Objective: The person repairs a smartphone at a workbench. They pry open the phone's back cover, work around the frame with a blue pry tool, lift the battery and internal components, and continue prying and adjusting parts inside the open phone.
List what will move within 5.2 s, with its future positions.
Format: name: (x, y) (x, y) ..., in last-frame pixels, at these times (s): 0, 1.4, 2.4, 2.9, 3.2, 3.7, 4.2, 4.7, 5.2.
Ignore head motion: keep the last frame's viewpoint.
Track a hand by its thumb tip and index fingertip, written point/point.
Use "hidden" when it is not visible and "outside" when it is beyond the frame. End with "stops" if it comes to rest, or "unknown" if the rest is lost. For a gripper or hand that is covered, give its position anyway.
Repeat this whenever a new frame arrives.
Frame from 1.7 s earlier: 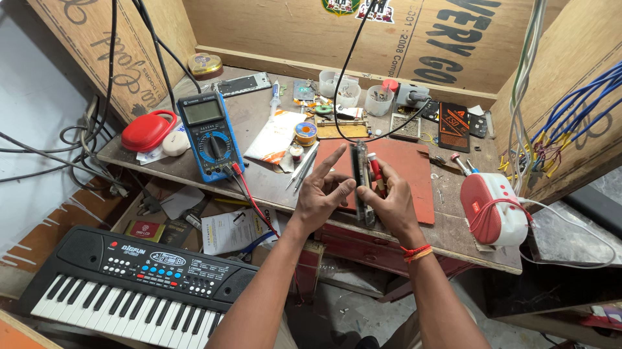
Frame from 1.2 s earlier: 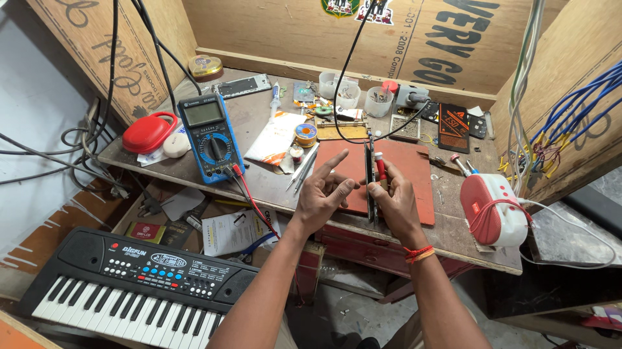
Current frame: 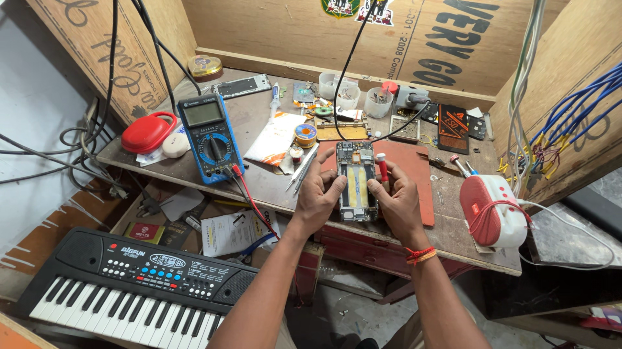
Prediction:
opened black smartphone: (357, 181) (357, 183) (361, 182) (362, 183) (362, 182) (360, 182) (360, 179) (362, 186) (370, 181)
red precision screwdriver: (383, 171) (383, 171) (392, 175) (391, 188) (391, 187) (392, 183) (401, 183) (400, 184) (407, 178)
left hand: (344, 178)/(333, 150) (345, 178)/(335, 149) (370, 192)/(341, 146) (374, 231)/(348, 154) (365, 228)/(346, 156) (346, 220)/(357, 166) (342, 216)/(357, 164) (352, 225)/(360, 168) (347, 208)/(368, 179)
right hand: (370, 181)/(373, 160) (370, 182)/(375, 158) (383, 184)/(384, 159) (380, 188)/(389, 160) (384, 182)/(387, 159) (380, 180)/(386, 160) (384, 177)/(389, 167) (387, 178)/(389, 166) (388, 174)/(396, 165)

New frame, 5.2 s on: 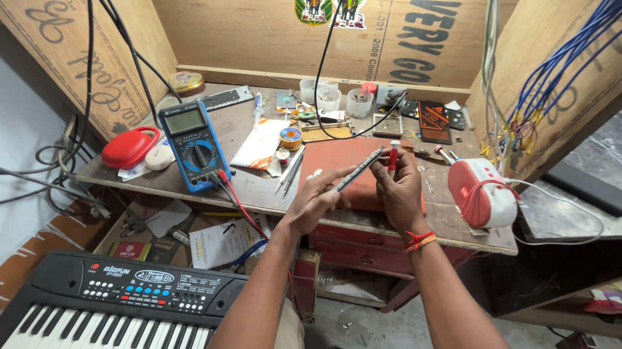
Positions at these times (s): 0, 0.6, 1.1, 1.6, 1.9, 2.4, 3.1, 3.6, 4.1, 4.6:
opened black smartphone: (358, 171) (352, 179) (344, 177) stops
red precision screwdriver: (393, 159) (388, 155) (389, 153) (402, 135) (384, 165) stops
left hand: (337, 197)/(355, 169) (324, 157)/(317, 189) (339, 196)/(322, 166) (337, 196)/(321, 170) (335, 197)/(320, 173) (335, 198)/(319, 173) (335, 196)/(320, 177) (338, 188)/(319, 176) (338, 195)/(321, 170) (337, 201)/(323, 167)
right hand: (374, 163)/(382, 153) (369, 167)/(376, 158) (375, 163)/(377, 156) (402, 144)/(403, 126) (427, 135)/(423, 127) (447, 155)/(454, 144) (453, 155)/(450, 146) (425, 120)/(428, 113) (395, 171)/(400, 154) (398, 173)/(399, 155)

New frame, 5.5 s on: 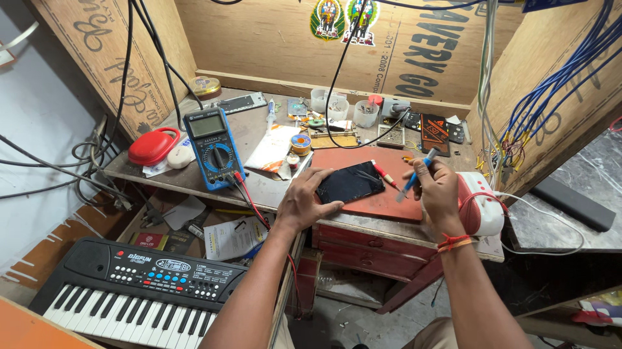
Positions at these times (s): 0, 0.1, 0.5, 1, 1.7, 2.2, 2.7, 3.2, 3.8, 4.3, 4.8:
blue pry tool: (415, 175) (413, 175) (408, 158) (404, 156) (404, 159) (407, 158) (404, 159) (402, 158) (402, 156) (396, 155) (396, 158)
right hand: (418, 160)/(410, 162) (415, 162)/(407, 165) (410, 149)/(416, 137) (409, 146)/(411, 141) (404, 148)/(410, 151) (408, 146)/(412, 145) (407, 146)/(408, 147) (406, 147)/(405, 149) stops

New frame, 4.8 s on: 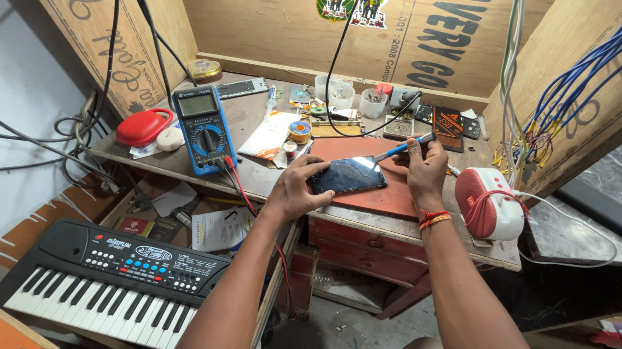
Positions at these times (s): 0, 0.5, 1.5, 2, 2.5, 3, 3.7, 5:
blue pry tool: (402, 148) (409, 153) (410, 159) (409, 161) (408, 158) (410, 153) stops

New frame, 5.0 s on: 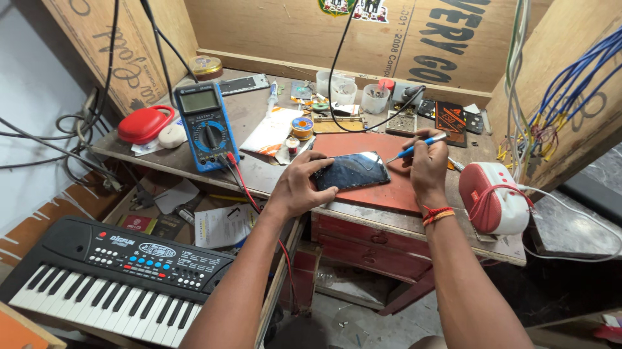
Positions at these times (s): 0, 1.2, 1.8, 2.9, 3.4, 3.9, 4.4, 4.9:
right hand: (420, 141)/(418, 134) (407, 146)/(417, 132) (405, 147)/(417, 135) (418, 137)/(425, 127) (408, 139)/(416, 129) stops

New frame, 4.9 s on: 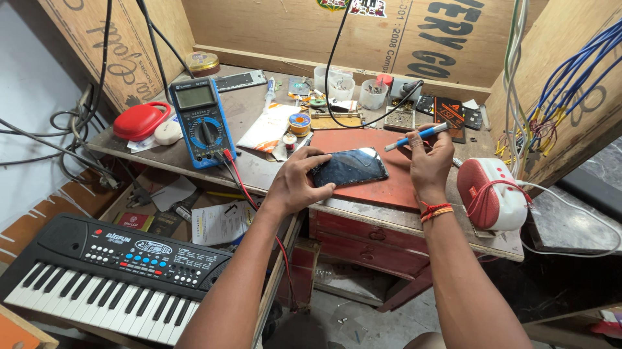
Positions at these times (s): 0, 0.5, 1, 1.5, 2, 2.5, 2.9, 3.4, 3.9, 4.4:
opened black smartphone: (349, 168) (349, 167) (349, 168) (349, 168) (349, 167) (349, 169) (350, 169) (351, 170) (350, 162) (350, 149)
blue pry tool: (415, 137) (409, 137) (404, 139) (404, 140) (410, 138) (415, 136) (388, 150) (421, 145) (410, 143) (400, 139)
left hand: (330, 186)/(328, 156) (331, 187)/(328, 156) (330, 187)/(328, 157) (332, 187)/(329, 156) (330, 188)/(327, 147) (324, 187)/(324, 137) (323, 188)/(323, 137) (328, 190)/(326, 144) (333, 183)/(325, 146) (330, 160)/(324, 157)
right hand: (410, 131)/(416, 130) (401, 135)/(408, 131) (399, 136)/(404, 132) (399, 136)/(406, 132) (404, 134)/(411, 132) (416, 130)/(421, 130) (390, 144)/(392, 139) (430, 128)/(422, 130) (417, 129)/(416, 133) (402, 137)/(404, 134)

